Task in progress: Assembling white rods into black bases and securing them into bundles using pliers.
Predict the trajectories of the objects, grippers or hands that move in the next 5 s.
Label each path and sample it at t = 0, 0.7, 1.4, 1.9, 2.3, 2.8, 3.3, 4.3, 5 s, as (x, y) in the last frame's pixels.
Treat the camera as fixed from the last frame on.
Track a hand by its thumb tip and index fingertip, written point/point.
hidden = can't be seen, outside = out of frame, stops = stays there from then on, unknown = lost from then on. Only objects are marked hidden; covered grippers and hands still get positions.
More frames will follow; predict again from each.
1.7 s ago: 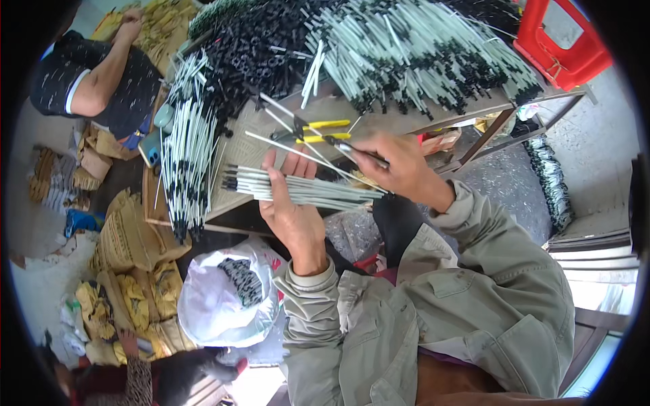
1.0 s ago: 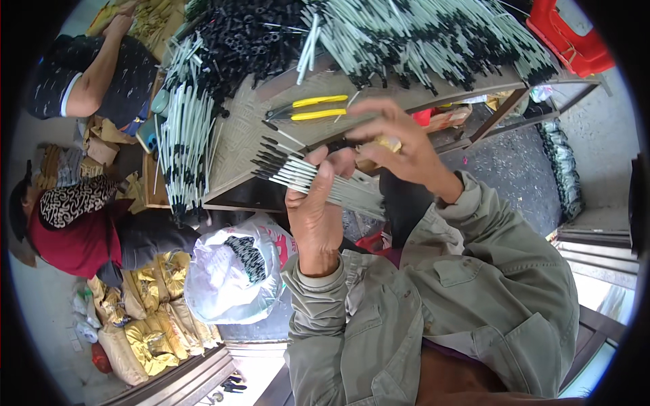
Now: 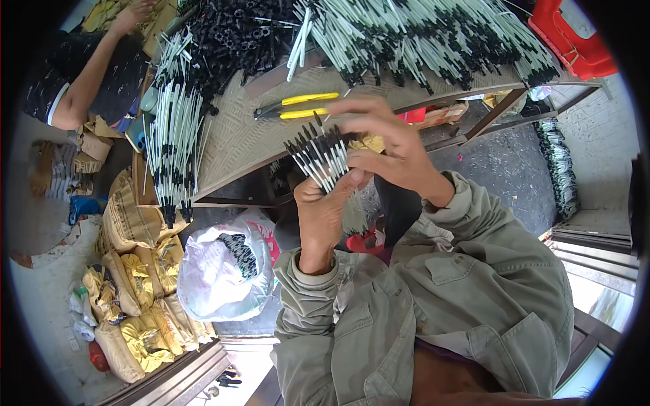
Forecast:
bundle of white rods with black tips: (327, 167) (318, 169) (313, 193) (295, 253) (305, 258) (280, 170) (274, 177) (255, 149) (262, 144)
left hand: (357, 174)/(354, 160) (354, 179)/(352, 162) (360, 207)/(352, 178) (281, 255)/(311, 228) (288, 267)/(337, 257) (302, 200)/(306, 174) (295, 205)/(301, 186) (277, 160)/(285, 149) (269, 157)/(283, 148)
right hand: (349, 159)/(360, 148) (367, 167)/(370, 135) (354, 182)/(310, 173) (352, 258)/(328, 263) (346, 236)/(280, 188) (284, 115)/(274, 92) (281, 158)/(254, 142) (294, 30)/(298, 30) (306, 40)/(310, 39)

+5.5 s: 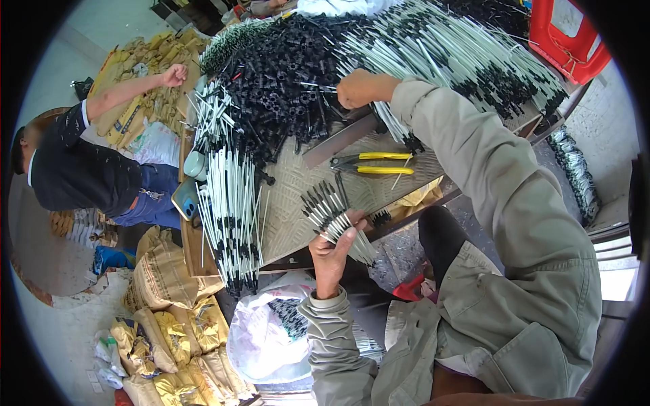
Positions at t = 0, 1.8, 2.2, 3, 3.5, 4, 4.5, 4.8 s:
bundle of white rods with black tips: (333, 218) (323, 229) (321, 228) (319, 223) (320, 225) (321, 222) (317, 225) (314, 226)
left hand: (351, 229)/(351, 215) (340, 238)/(328, 226) (334, 239)/(325, 228) (333, 243)/(329, 228) (329, 244)/(333, 232) (332, 246)/(334, 229) (326, 251)/(331, 232) (318, 251)/(326, 231)
right hand: (353, 102)/(354, 105) (358, 221)/(344, 214) (357, 219)/(343, 214) (355, 224)/(349, 214) (356, 223)/(355, 215) (355, 224)/(353, 216) stops

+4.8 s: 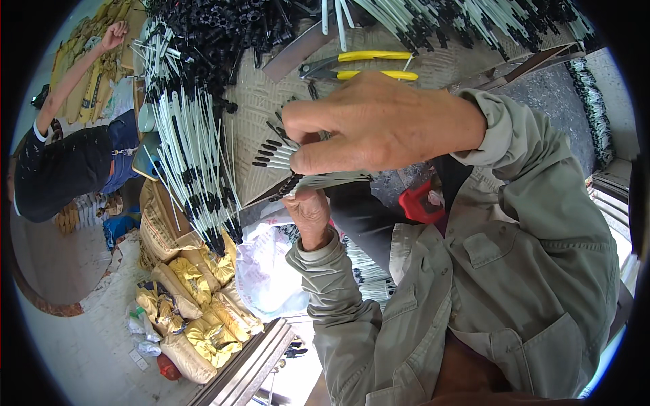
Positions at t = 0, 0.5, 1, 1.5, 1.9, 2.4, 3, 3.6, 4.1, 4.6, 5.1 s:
bundle of white rods with black tips: (285, 158) (284, 157) (284, 156) (314, 156) (309, 150) (313, 154) stops
thin metal wire: hidden hidden hidden (294, 186) (303, 178) (317, 162) hidden hidden (306, 174) (301, 180) (300, 181)
thin metal wire: hidden hidden hidden hidden outside outside (282, 135) (276, 131) (274, 141) (273, 150) (269, 152)
left hand: (292, 196)/(305, 160) (319, 192)/(316, 165) (312, 178)/(317, 176) (338, 173)/(337, 153) (343, 172)/(339, 153) (345, 164)/(344, 147) (335, 161)/(332, 145) (335, 164)/(332, 149) (338, 165)/(335, 150) stops
right hand: (328, 161)/(319, 154) (331, 170)/(312, 168) (326, 174)/(309, 172) (279, 24)/(276, 20) outside outside (307, 125)/(298, 118) (305, 121)/(295, 113) (293, 131)/(283, 128) (294, 134)/(287, 126) (290, 143)/(283, 135)

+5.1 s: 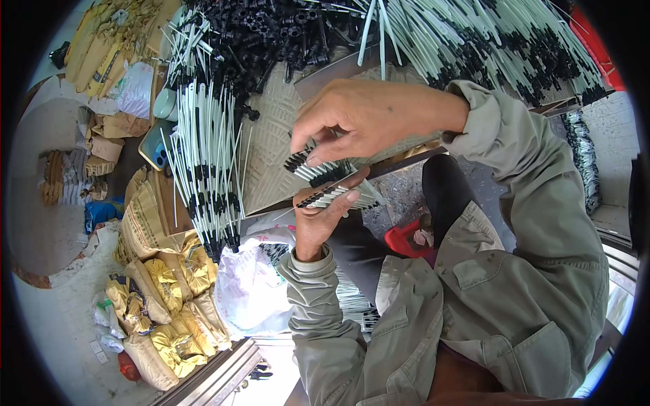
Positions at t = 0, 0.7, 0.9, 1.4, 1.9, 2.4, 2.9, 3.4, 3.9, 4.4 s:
bundle of white rods with black tips: (327, 178) (328, 182) (329, 181) (330, 184) (329, 172) (339, 192) (340, 187) (347, 184) stops
thin metal wire: (314, 198) (310, 207) (310, 209) (310, 214) (315, 209) (333, 206) (330, 225) (344, 225) stops
thin metal wire: (301, 162) (296, 171) (300, 170) (297, 175) (303, 166) (340, 183) (370, 198) stops
thin metal wire: hidden hidden hidden hidden hidden hidden hidden (318, 2) (333, 7) (310, 0)
left hand: (354, 192)/(354, 175) (355, 198)/(355, 179) (355, 199)/(355, 181) (355, 206)/(356, 186) (361, 202)/(364, 184) (372, 217)/(374, 200) (330, 255)/(301, 204) (355, 211)/(347, 149) (349, 210)/(346, 151) (336, 207)/(346, 150)
right hand: (322, 158)/(315, 150) (315, 170)/(304, 160) (318, 175)/(304, 164) (311, 182)/(305, 169) (351, 158)/(322, 140) (343, 186)/(313, 167) (328, 169)/(299, 141) (337, 26)/(341, 26) (363, 27)/(366, 27) (320, 6)/(322, 8)

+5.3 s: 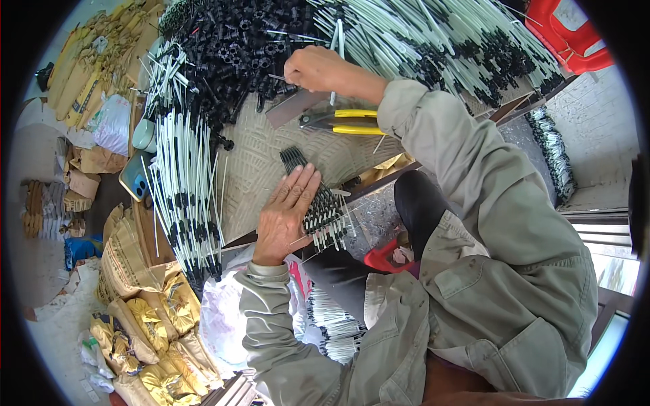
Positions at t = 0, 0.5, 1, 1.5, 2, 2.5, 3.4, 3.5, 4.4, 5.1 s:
bundle of white rods with black tips: (320, 203) (319, 204) (320, 210) (320, 211) (322, 210) (323, 206) (327, 209) (327, 210) (309, 183) (317, 190)
thin metal wire: (277, 77) (288, 150) (299, 161) (300, 143) (292, 145) (291, 144) (292, 146) (290, 147) hidden hidden
right hand: (294, 79)/(294, 82) (308, 143)/(304, 143) (326, 159)/(311, 155) (328, 139)/(320, 138) (313, 143)/(305, 138) (314, 142)/(314, 135) (320, 138)/(312, 132) (317, 140)/(309, 135) (330, 228)/(319, 222) (324, 223)/(307, 188)

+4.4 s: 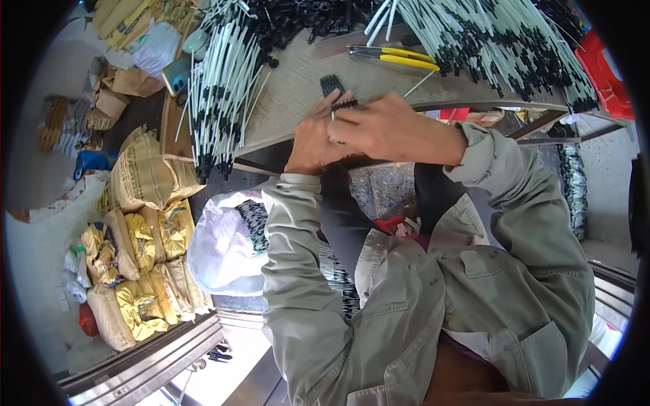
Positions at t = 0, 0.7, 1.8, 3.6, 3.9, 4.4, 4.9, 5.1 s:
bundle of white rods with black tips: (340, 101) (346, 115) (413, 197) (401, 202) stops
thin metal wire: hidden hidden (405, 168) (394, 178) (393, 181) (390, 179) (390, 183) (392, 184)
thin metal wire: hidden hidden (384, 173) (378, 179) (376, 183) (372, 185) (372, 195) (373, 194)
black plastic base: hidden hidden hidden (351, 182) (351, 183) (354, 185) (361, 189) (366, 187)
left hand: (361, 143)/(353, 110) (353, 132)/(340, 107) (325, 105)/(325, 111) (333, 181)/(347, 169) (333, 183)/(349, 173) (344, 191)/(346, 176) (372, 206)/(359, 184) (374, 206)/(362, 185)
right hand: (350, 139)/(342, 127) (345, 140)/(337, 107) (402, 196)/(390, 193) (391, 209)/(379, 200) (390, 211)/(377, 203) (385, 214)/(379, 206) (387, 219)/(379, 209) (389, 221)/(381, 207)

